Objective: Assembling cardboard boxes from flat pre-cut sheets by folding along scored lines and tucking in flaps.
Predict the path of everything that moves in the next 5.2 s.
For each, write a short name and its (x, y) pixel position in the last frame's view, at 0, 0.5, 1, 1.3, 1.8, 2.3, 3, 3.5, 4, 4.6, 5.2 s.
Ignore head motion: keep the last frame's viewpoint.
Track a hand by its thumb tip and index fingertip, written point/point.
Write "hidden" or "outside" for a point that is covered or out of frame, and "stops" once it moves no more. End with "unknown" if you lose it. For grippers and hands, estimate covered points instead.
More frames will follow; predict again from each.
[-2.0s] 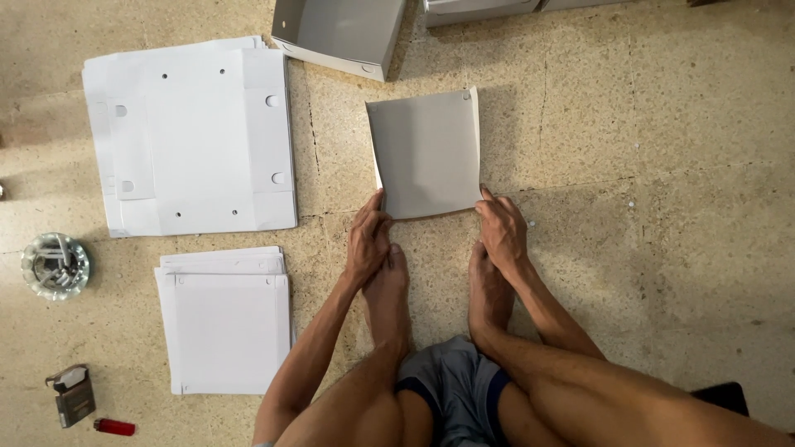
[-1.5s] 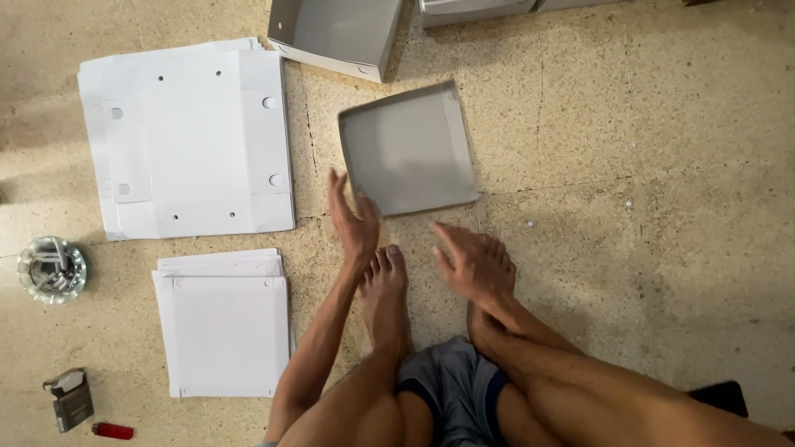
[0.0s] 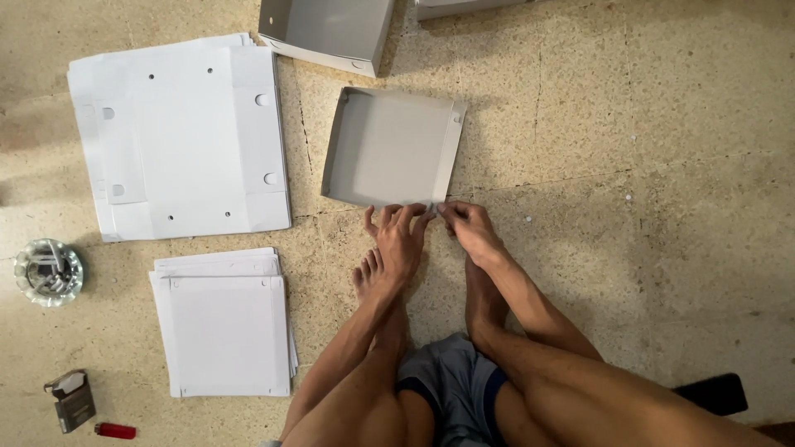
shallow grey cardboard box lid: (394, 149) (387, 150) (382, 156) (381, 158) (381, 162) (378, 164) (429, 148) (447, 159) (463, 171) (464, 171) (453, 156)
left hand: (433, 213)/(422, 211) (423, 216)/(423, 213) (424, 217)/(422, 216) (422, 217)/(422, 215) (423, 223)/(426, 220) (425, 226)/(428, 216) (426, 229)/(430, 227) (412, 232)/(418, 230) (407, 235)/(411, 220) (407, 227)/(410, 214) (407, 230)/(407, 212)
right hand: (441, 207)/(438, 218) (432, 211)/(432, 213) (430, 211)/(429, 218) (427, 213)/(428, 221) (428, 212)/(427, 223) (433, 215)/(430, 220) (436, 230)/(433, 212) (417, 230)/(417, 226) (414, 226)/(414, 224) (415, 223)/(415, 223) (414, 217)/(416, 219)

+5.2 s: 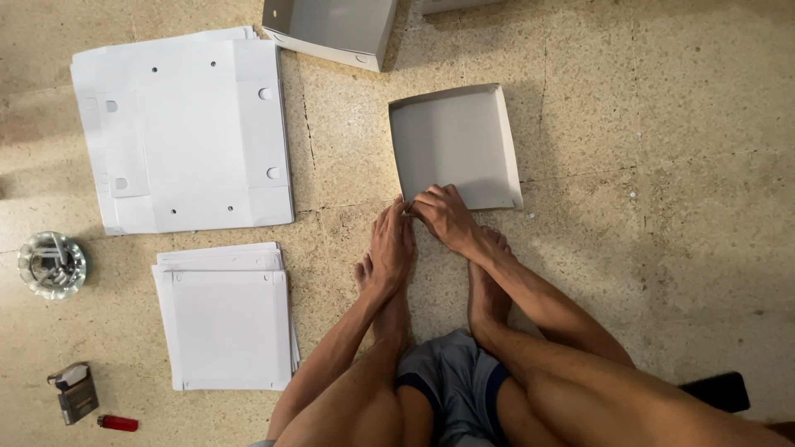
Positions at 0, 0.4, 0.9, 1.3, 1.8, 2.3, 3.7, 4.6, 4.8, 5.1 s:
shallow grey cardboard box lid: (455, 148) (455, 145) (442, 150) (444, 146) (429, 145) (420, 167) (406, 179) (398, 175) stops
left hand: (407, 222)/(408, 205) (406, 222)/(407, 202) (408, 221)/(402, 201) (410, 206)/(395, 179) (398, 207)/(395, 203) (398, 238)/(384, 224) (447, 106)/(453, 104) (442, 117)/(449, 112) (455, 105)/(449, 118) (446, 119)/(434, 110)
right hand: (414, 210)/(417, 212) (417, 210)/(418, 211) (449, 221)/(443, 224) (491, 204)/(476, 190) (468, 207)/(470, 197) (466, 224)/(472, 220) (467, 126)/(463, 132) (460, 130)/(460, 134) stops

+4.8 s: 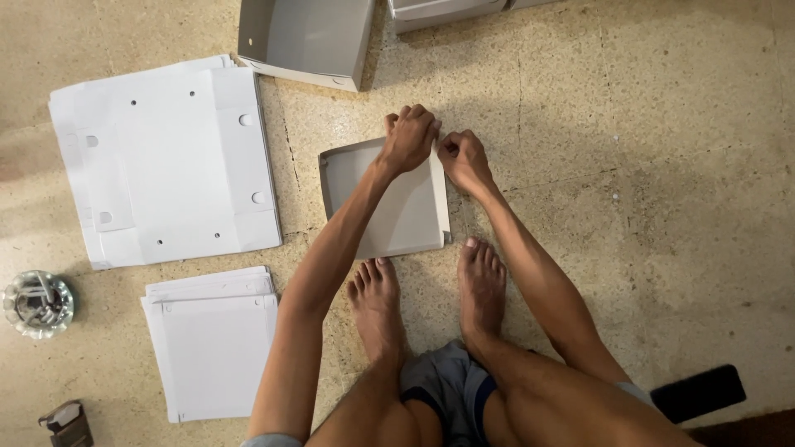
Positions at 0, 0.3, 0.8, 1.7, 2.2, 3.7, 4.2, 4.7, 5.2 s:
shallow grey cardboard box lid: (384, 195) (385, 195) (383, 194) (382, 196) (379, 197) (378, 196) (383, 176) (398, 175) (398, 170)
left hand: (436, 123)/(432, 136) (428, 138)/(416, 129) (424, 141)/(428, 143) (422, 153)/(425, 146) (421, 153)/(425, 146) (431, 155)/(430, 150) (457, 173)/(455, 171) (419, 196)/(423, 189) (401, 262)/(389, 241)
right hand: (442, 148)/(441, 151) (442, 146)/(440, 153) (438, 145)/(437, 152) (433, 142)/(430, 152) (433, 142)/(428, 155) (439, 142)/(439, 171) (464, 174)/(448, 150) (472, 189)/(467, 191) (473, 188)/(468, 189)

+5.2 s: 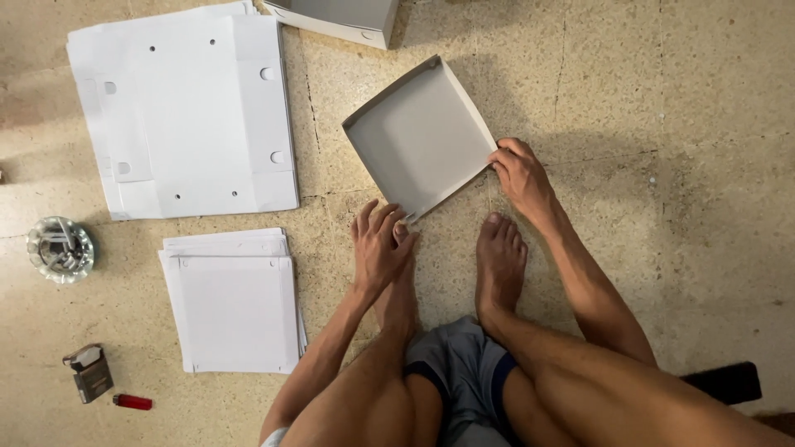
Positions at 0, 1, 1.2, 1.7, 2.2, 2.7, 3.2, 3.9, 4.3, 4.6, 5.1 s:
shallow grey cardboard box lid: (419, 139) (422, 131) (426, 128) (419, 127) (418, 127) (416, 126) (419, 126) (424, 126) (435, 128) stops
left hand: (416, 237)/(404, 214) (415, 214)/(415, 205) (415, 218)/(419, 207) (407, 212)/(412, 209) (410, 211)/(417, 210) (409, 209)/(415, 205) (407, 215)/(417, 207) stops
right hand: (497, 163)/(491, 164) (437, 213)/(432, 190) (421, 211)/(419, 201) (421, 209)/(421, 210) (419, 211)/(418, 212) (419, 208)/(419, 207) (421, 203)/(417, 199) (417, 206)/(422, 207) stops

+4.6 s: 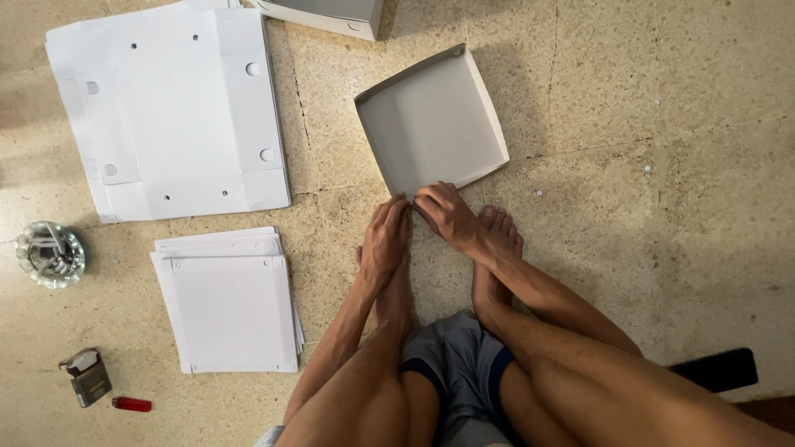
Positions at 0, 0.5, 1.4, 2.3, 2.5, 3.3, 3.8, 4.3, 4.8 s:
left hand: (407, 213)/(409, 206) (404, 214)/(408, 202) (403, 211)/(411, 205) (397, 200)/(401, 201) (396, 200)/(400, 202) (394, 198)/(400, 196) stops
right hand: (414, 204)/(418, 206) (415, 202)/(415, 203) (497, 193)/(496, 177) (490, 174)/(486, 175) stops

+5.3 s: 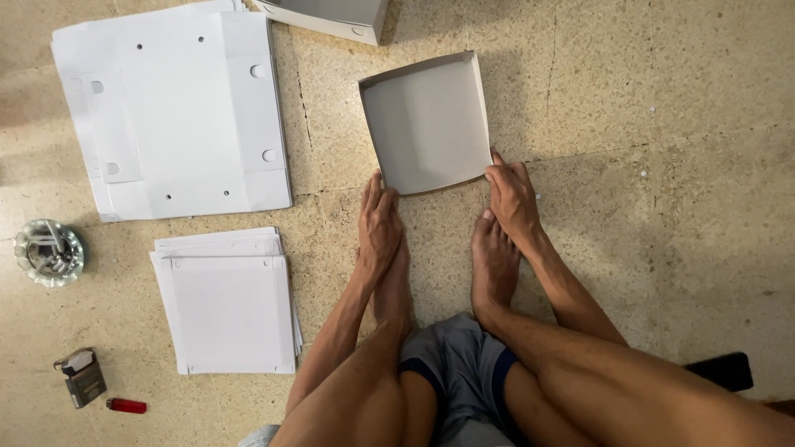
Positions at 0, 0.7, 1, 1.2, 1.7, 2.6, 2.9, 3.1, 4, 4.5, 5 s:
left hand: (393, 197)/(398, 194) (388, 192)/(355, 172) (376, 188)/(360, 178) (370, 187)/(366, 183) (368, 190)/(364, 189) (372, 187)/(357, 168) (366, 178)/(334, 153) (385, 197)/(375, 173) (377, 190)/(381, 192) (376, 192)/(380, 196) (372, 181)/(351, 154)
right hand: (487, 174)/(485, 173) (431, 219)/(423, 205) (470, 179)/(484, 191) (470, 185)/(479, 197) (472, 189)/(481, 200) (466, 200)/(467, 184) (439, 224)/(441, 211) (471, 195)/(472, 168) (476, 184)/(474, 182) (476, 182)/(477, 184) (422, 230)/(413, 203)

